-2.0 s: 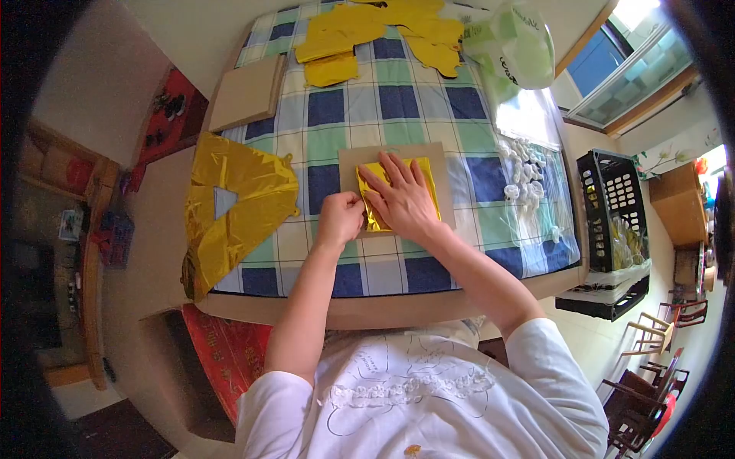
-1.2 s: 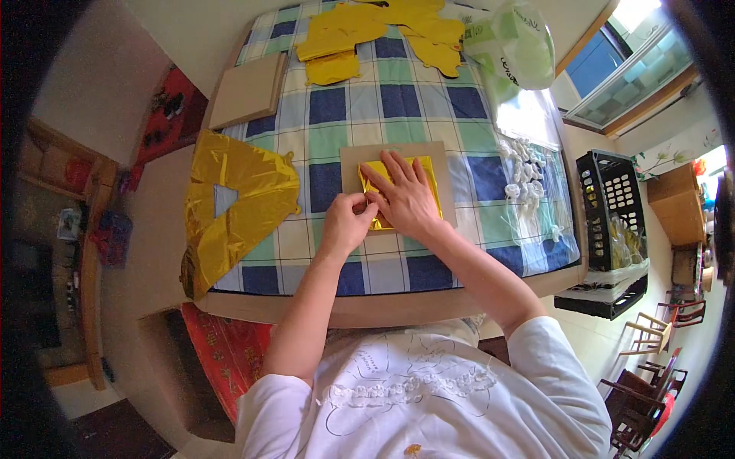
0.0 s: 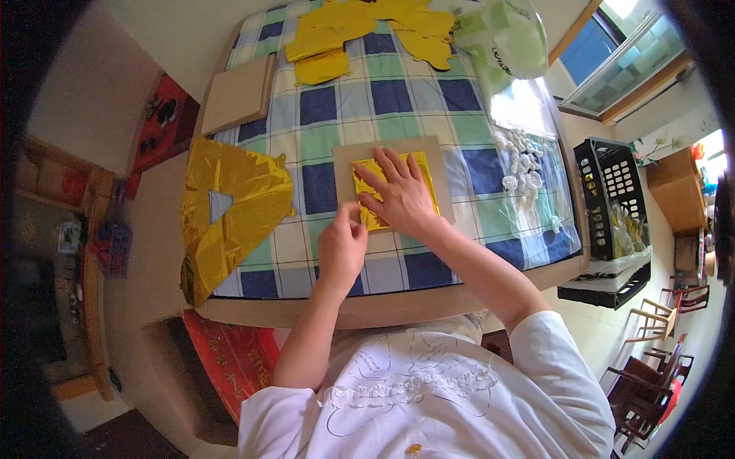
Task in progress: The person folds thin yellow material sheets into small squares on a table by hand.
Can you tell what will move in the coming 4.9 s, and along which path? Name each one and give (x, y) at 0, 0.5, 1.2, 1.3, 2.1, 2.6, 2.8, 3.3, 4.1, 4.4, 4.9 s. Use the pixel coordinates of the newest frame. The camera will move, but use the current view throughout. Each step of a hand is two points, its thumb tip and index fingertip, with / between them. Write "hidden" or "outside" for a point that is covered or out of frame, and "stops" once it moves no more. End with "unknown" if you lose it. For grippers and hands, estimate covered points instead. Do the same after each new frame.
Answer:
left hand: (363, 225)/(355, 210) (369, 245)/(369, 229) (371, 249)/(372, 230) (371, 251)/(373, 231) (348, 165)/(328, 141) (350, 164)/(331, 141) (359, 167)/(338, 141) (351, 160)/(333, 135) (352, 158)/(338, 135) unknown
right hand: (362, 197)/(360, 164) (361, 193)/(357, 160) (356, 187)/(356, 156) (357, 187)/(356, 155) (358, 187)/(362, 151) (358, 187)/(364, 149) (359, 185)/(365, 148) (358, 189)/(364, 150) (378, 212)/(365, 190) (386, 252)/(363, 243) (388, 193)/(384, 166)

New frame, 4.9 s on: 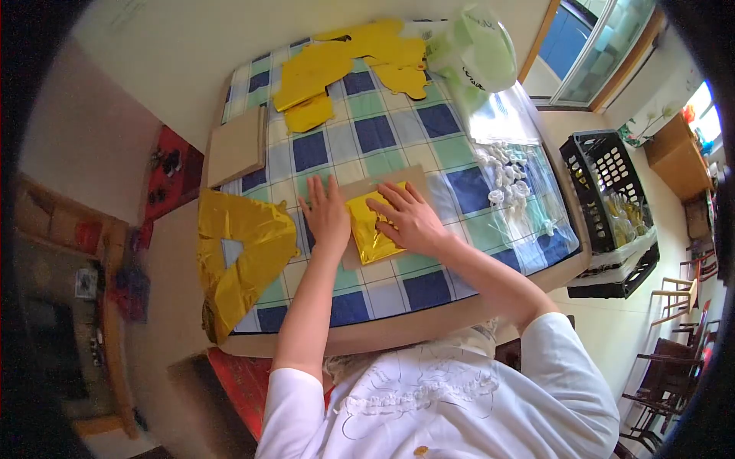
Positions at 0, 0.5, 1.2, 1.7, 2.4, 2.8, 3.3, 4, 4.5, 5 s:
left hand: (342, 193)/(328, 176) (400, 217)/(384, 187) (400, 220)/(397, 194) (406, 222)/(401, 191) (404, 219)/(405, 194) (405, 218)/(405, 193) (404, 219)/(407, 195) (407, 222)/(406, 197) stops
right hand: (380, 225)/(373, 201) (408, 204)/(399, 184) (431, 218)/(421, 199) (430, 232)/(417, 213) (433, 234)/(419, 222) (443, 226)/(424, 213) (438, 221)/(419, 218) (442, 216)/(423, 205) (432, 208)/(415, 193) (432, 202)/(410, 189)

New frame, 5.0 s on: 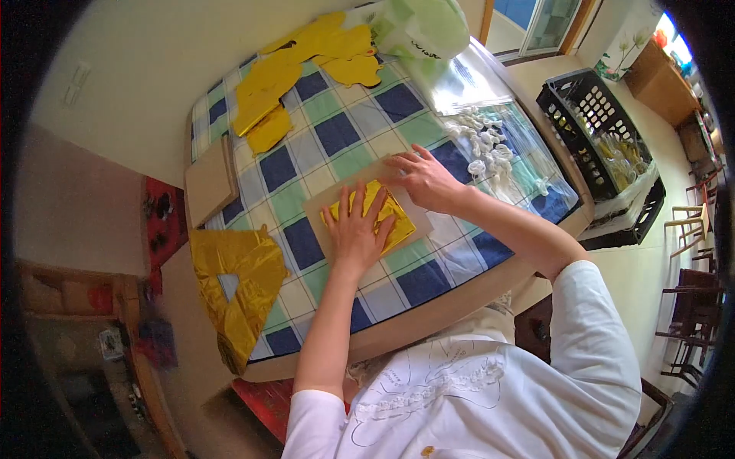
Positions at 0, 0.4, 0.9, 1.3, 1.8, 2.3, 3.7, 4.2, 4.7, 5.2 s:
folded gold foil sheet: (370, 221) (369, 220) (367, 221) (368, 221) (370, 222) (368, 221) hidden (371, 216) (445, 217) (451, 219)
brown cardboard backing card: (369, 216) (369, 216) (369, 216) (369, 216) (369, 216) (369, 216) (369, 216) (370, 209) (442, 212) (447, 213)
right hand: (409, 189)/(383, 182) (398, 189)/(379, 174) (417, 214)/(396, 194) (428, 232)/(409, 212) (425, 270)/(397, 247) (462, 156)/(453, 148) (399, 170)/(407, 161) (389, 204)/(389, 187) (465, 208)/(465, 192) (472, 212)/(471, 194)

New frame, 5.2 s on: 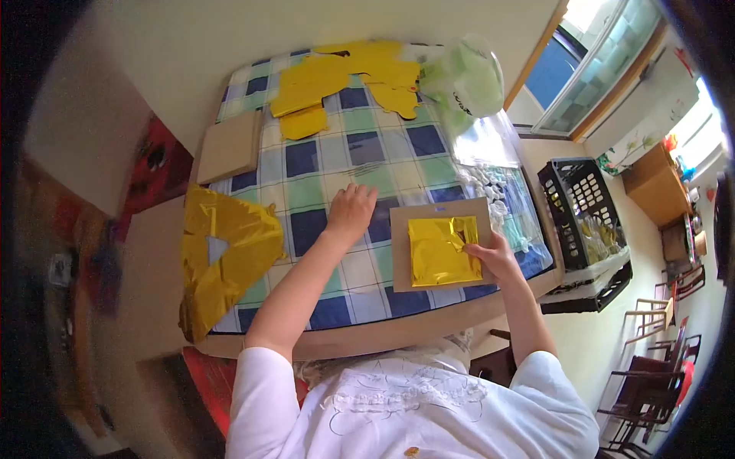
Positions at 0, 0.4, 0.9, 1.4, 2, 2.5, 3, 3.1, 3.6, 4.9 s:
folded gold foil sheet: (444, 250) (406, 255) (400, 259) (395, 254) (389, 248) (379, 232) (370, 219) (369, 219) (361, 206) (364, 185)
brown cardboard backing card: (442, 244) (404, 252) (396, 258) (391, 253) (382, 246) (373, 227) (363, 220) (362, 220) (354, 207) (354, 188)
clear plastic sleeve: (366, 171) (372, 192) (376, 196) (379, 198) (376, 192) (373, 187) (365, 191) (363, 193) (356, 189) (350, 180)
left hand: (366, 204)/(369, 194) (378, 215)/(374, 213) (387, 216)/(391, 203) (390, 227)/(398, 213) unknown
right hand: (465, 248)/(467, 234) (428, 245)/(439, 227) (418, 254)/(433, 219) (415, 244)/(427, 211) (410, 285)/(396, 270) (401, 265)/(392, 257) (394, 255)/(385, 247) (391, 257)/(382, 248) (388, 236)/(378, 226) (390, 206)/(388, 200)

